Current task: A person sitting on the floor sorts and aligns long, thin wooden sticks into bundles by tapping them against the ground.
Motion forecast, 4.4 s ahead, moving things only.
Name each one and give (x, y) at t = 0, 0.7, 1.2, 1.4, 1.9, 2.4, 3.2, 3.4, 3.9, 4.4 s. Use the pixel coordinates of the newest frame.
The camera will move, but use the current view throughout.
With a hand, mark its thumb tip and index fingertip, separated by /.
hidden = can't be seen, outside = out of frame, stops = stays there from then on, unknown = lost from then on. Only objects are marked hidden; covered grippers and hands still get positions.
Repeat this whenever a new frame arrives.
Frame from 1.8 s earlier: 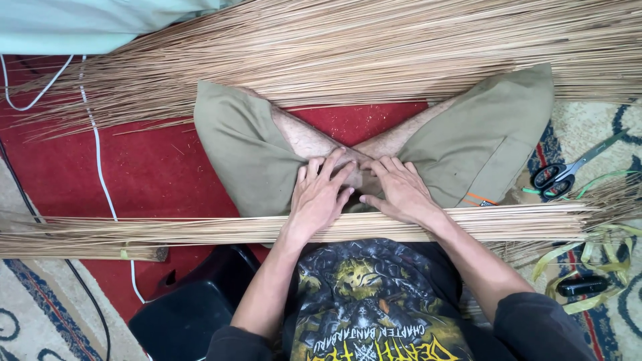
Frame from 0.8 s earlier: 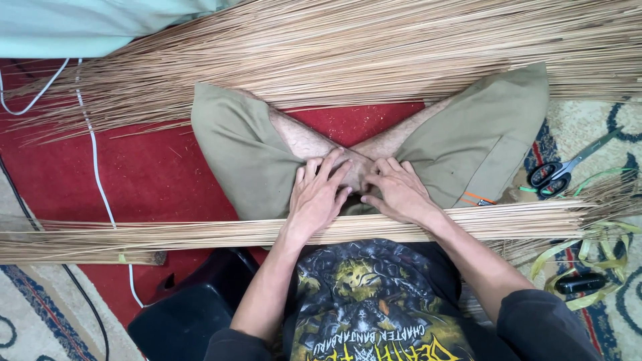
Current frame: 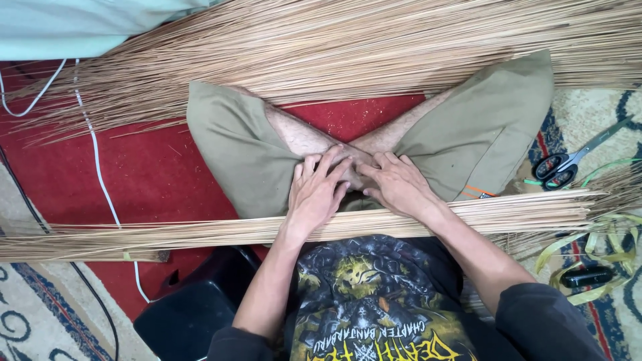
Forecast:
left hand: (346, 187)/(351, 160) (346, 186)/(349, 158) (346, 184)/(349, 155) (347, 183)/(348, 157) (362, 168)/(359, 144) (369, 159)/(361, 158) (332, 82)/(323, 78) (318, 64)/(315, 46) (329, 68)/(330, 55) (330, 53)/(330, 50)
right hand: (367, 194)/(363, 174) (364, 196)/(363, 169) (370, 198)/(386, 192) (379, 180)/(385, 174) (404, 109)/(403, 100) (395, 108)/(393, 103) (405, 64)/(408, 54) (414, 41)/(416, 17) (412, 42)/(414, 36) (413, 32)/(413, 27)

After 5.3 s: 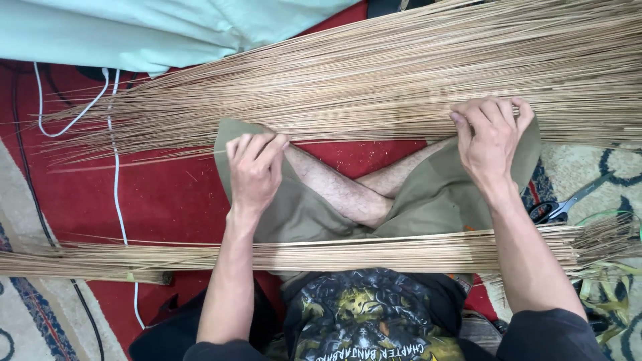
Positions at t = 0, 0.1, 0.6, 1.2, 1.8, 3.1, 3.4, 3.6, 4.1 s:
single long thin wooden stick: (346, 135) (333, 147) (316, 236) hidden hidden hidden hidden hidden hidden
left hand: (285, 141)/(289, 138) (268, 161)/(270, 158) (323, 245)/(324, 236) (273, 260)/(274, 253) (357, 228)/(349, 199) (348, 207)/(323, 173) (341, 196)/(323, 175) (334, 188)/(323, 175) (342, 206)/(325, 174)
right hand: (450, 112)/(451, 109) (451, 130)/(450, 129) (379, 238)/(377, 233) (374, 253)/(377, 250) (377, 245)/(378, 233) (377, 239)/(378, 229) stops

